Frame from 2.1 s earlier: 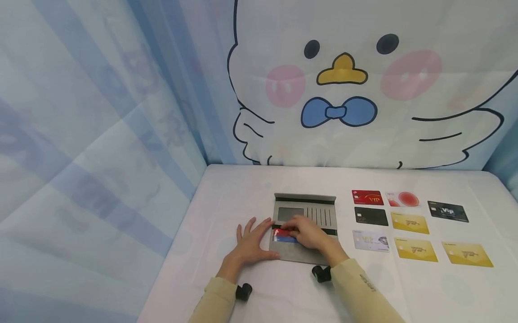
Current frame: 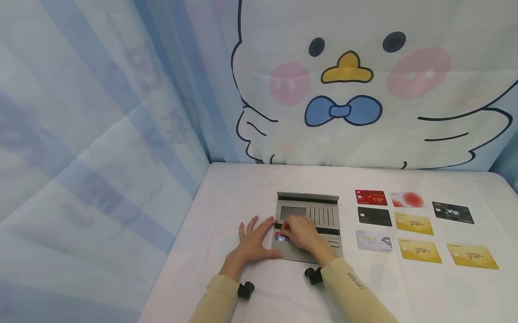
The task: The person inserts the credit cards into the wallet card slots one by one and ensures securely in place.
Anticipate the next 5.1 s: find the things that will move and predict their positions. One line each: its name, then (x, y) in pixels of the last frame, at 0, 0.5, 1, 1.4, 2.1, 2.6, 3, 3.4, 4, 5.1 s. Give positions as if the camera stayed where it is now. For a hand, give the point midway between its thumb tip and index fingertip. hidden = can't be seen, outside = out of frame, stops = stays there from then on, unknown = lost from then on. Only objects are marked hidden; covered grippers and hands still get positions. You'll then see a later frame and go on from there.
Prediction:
right hand: (283, 231) (283, 233) (282, 232) (305, 222) (305, 236) (305, 236) (303, 235) (303, 236) (304, 235) (315, 227)

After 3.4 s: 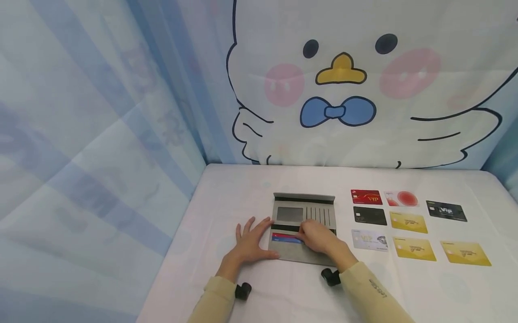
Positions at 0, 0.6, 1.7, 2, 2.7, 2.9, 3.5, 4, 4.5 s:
right hand: (299, 236) (301, 235) (311, 227) (321, 227) (338, 229) (343, 229) (355, 232) (361, 235) (367, 237)

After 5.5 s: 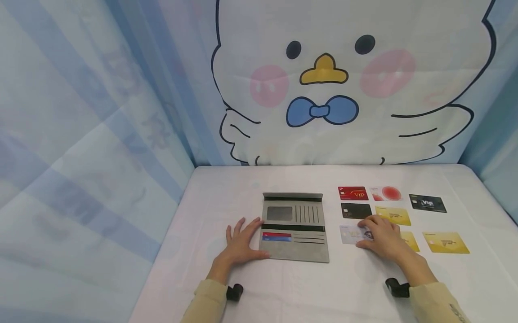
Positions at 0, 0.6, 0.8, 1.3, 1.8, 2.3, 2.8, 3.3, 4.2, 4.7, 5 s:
silver-white VIP card: (357, 234) (358, 234) (358, 234) (358, 235) (355, 235) (349, 236) (347, 235) (340, 229) (315, 227) (310, 228) (305, 226)
right hand: (357, 235) (358, 236) (358, 235) (357, 235) (355, 231) (351, 229) (349, 226) (342, 220) (321, 217) (316, 218) (312, 217)

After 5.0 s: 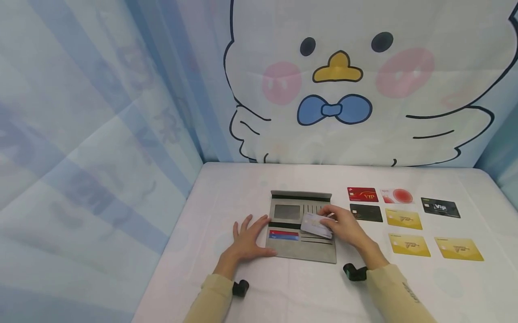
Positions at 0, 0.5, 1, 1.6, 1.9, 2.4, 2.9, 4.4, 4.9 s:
silver-white VIP card: (316, 225) (312, 224) (304, 223) (293, 220) (288, 221) stops
right hand: (320, 217) (315, 215) (308, 214) (298, 212) (292, 213) (290, 212) (289, 212) stops

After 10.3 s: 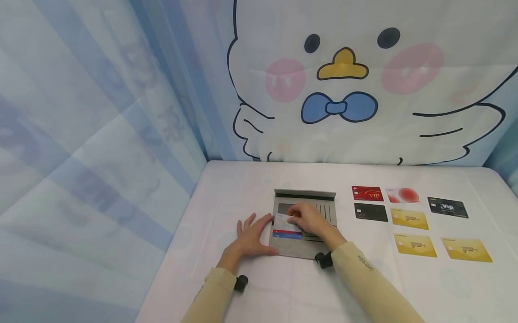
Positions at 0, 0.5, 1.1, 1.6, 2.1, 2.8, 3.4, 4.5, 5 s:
right hand: (288, 217) (288, 216) (288, 221) (288, 224) (289, 226) (288, 226) (290, 218) (298, 215) (307, 213)

